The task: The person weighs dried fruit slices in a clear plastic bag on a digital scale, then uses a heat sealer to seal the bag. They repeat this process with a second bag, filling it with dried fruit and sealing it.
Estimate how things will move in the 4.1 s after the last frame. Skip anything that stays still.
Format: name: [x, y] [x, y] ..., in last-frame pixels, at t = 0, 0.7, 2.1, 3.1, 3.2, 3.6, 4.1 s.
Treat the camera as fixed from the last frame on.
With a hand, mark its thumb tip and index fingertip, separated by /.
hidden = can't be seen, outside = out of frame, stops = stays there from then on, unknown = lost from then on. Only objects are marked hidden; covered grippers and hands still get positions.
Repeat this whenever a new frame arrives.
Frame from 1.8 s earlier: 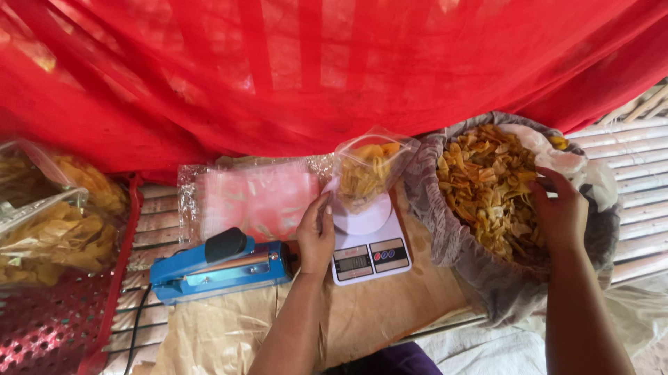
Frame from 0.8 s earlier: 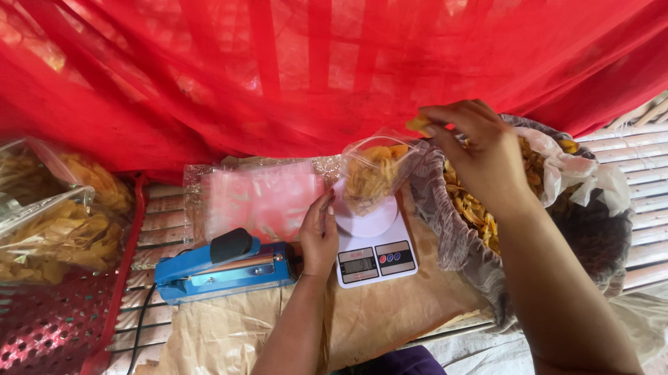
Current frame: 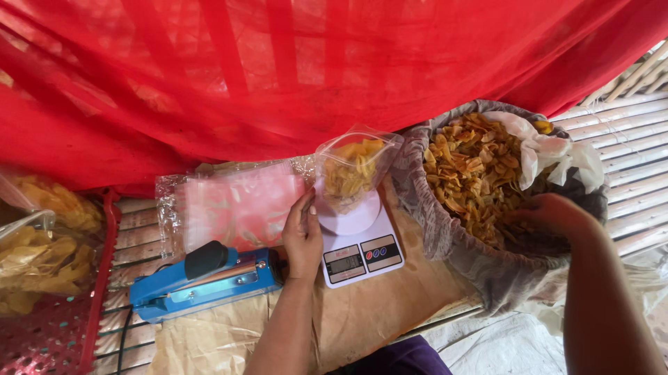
left hand: [314, 208]/[310, 191] [312, 210]/[310, 191] [313, 185]/[299, 166] [323, 183]/[323, 170] [317, 181]/[320, 168] [317, 180]/[320, 168] [323, 175]/[325, 159]
right hand: [514, 217]/[517, 211] [502, 177]/[496, 167] [406, 172]/[399, 154] [385, 165]/[379, 157] [388, 166]/[382, 161] [385, 168]/[383, 157] [383, 171]/[380, 163]

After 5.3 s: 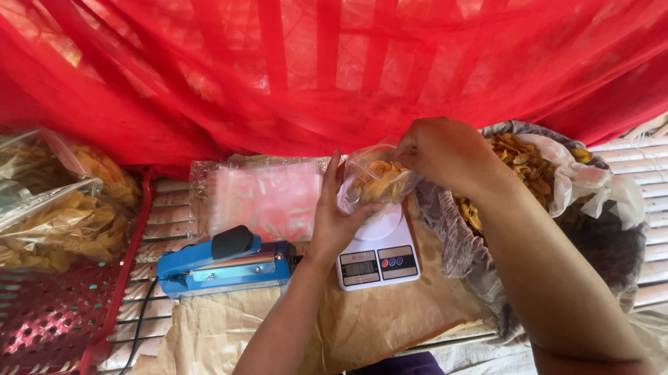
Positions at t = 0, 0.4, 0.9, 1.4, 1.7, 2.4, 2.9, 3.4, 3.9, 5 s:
left hand: [379, 205]/[337, 153] [386, 197]/[358, 150] [383, 200]/[352, 147] [386, 201]/[353, 147] [387, 201]/[345, 136] [387, 197]/[350, 132] [388, 193]/[352, 130] [393, 189]/[354, 129] [393, 190]/[355, 128] [387, 189]/[361, 133]
right hand: [401, 160]/[403, 155] [383, 141]/[382, 133] [386, 165]/[376, 152] [394, 160]/[393, 156] [397, 156]/[397, 154] [379, 161]/[379, 155] [391, 159]/[368, 155] [396, 166]/[362, 152] [397, 167]/[363, 155] [396, 154]/[395, 150]

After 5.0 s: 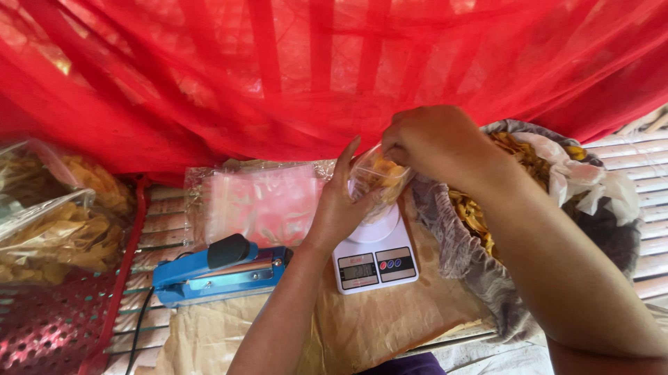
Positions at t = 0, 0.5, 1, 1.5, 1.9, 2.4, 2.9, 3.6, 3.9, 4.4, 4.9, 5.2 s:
clear zip bag of dried fruit slices: [379, 179] [383, 183] [382, 189] [380, 194] [385, 201] [388, 201] [388, 200] [389, 187] [390, 193] [389, 198] [383, 201] [379, 198]
left hand: [382, 192]/[354, 137] [377, 193]/[338, 123] [384, 172]/[380, 144] [385, 164]/[379, 159] [402, 181]/[394, 142] [400, 178]/[395, 126] [402, 175]/[399, 130] [386, 155]/[391, 152] [387, 161]/[393, 159] [371, 176]/[371, 172] [348, 182]/[347, 174] [350, 185]/[341, 179]
right hand: [391, 158]/[389, 154] [447, 134]/[445, 112] [408, 166]/[404, 159] [397, 162]/[393, 159] [413, 175]/[405, 156] [425, 175]/[422, 150] [419, 177]/[413, 158] [409, 160]/[402, 154] [409, 163]/[403, 157] [407, 176]/[401, 171] stops

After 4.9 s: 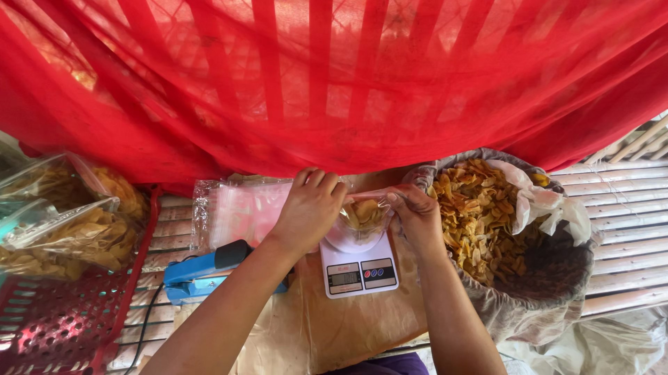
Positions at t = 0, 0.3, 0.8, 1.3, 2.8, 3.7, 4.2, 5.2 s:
clear zip bag of dried fruit slices: [364, 216] [362, 213] [352, 211] [370, 215] [365, 217] [362, 229] [363, 235] [355, 215]
left hand: [336, 199]/[335, 192] [337, 202]/[331, 196] [330, 198]/[325, 193] [359, 200]/[360, 197] [360, 223]/[352, 198] [343, 213]/[344, 198] [327, 184]/[343, 193] [308, 189]/[341, 183]
right hand: [389, 196]/[385, 195] [388, 194]/[384, 192] [381, 195]/[378, 194] [381, 204]/[380, 200] [395, 187]/[386, 185] [389, 195]/[379, 193] [386, 196]/[375, 194] [377, 240]/[380, 202]

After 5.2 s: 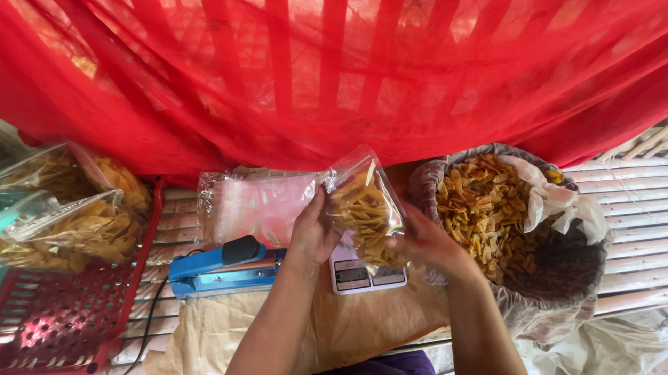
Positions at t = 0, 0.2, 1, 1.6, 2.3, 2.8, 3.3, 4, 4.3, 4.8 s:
clear zip bag of dried fruit slices: [366, 211] [364, 209] [349, 203] [361, 241] [333, 284] [316, 293] [303, 315] [256, 329] stops
left hand: [318, 184]/[352, 179] [316, 176]/[345, 167] [335, 198]/[339, 179] [342, 208]/[353, 206] [290, 237]/[310, 235] [294, 249]/[296, 249] [305, 306]/[284, 268] [249, 309]/[251, 299] [247, 304]/[250, 294] [243, 303]/[251, 298]
right hand: [389, 238]/[392, 198] [382, 240]/[377, 212] [370, 256]/[371, 205] [382, 208]/[379, 204] [359, 228]/[342, 231] [335, 243]/[330, 242] [320, 251]/[309, 254] [237, 269]/[217, 250] [249, 268]/[230, 250] [260, 269]/[241, 253]

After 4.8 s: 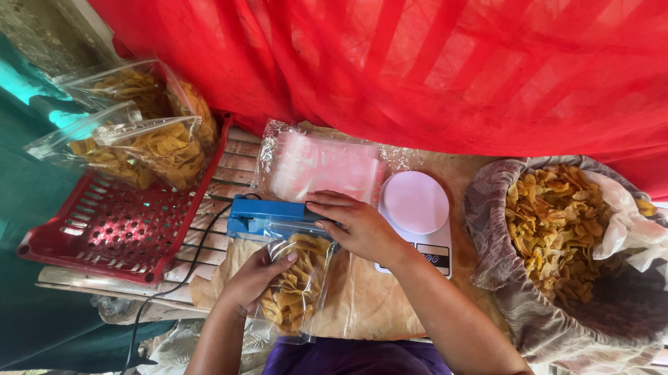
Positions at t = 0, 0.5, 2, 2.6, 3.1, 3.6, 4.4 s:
clear zip bag of dried fruit slices: [295, 280] [298, 280] [297, 281] [310, 290] [330, 294] [318, 290] [319, 287]
left hand: [294, 255]/[298, 252] [294, 255]/[297, 250] [294, 256]/[292, 241] [309, 269]/[311, 252] [329, 284]/[336, 259] [309, 274]/[337, 260] [305, 294]/[308, 263]
right hand: [323, 227]/[308, 206] [324, 227]/[309, 206] [324, 225]/[313, 208] [318, 222]/[307, 204] [358, 248]/[351, 239] [360, 246]/[357, 247] [319, 224]/[304, 205]

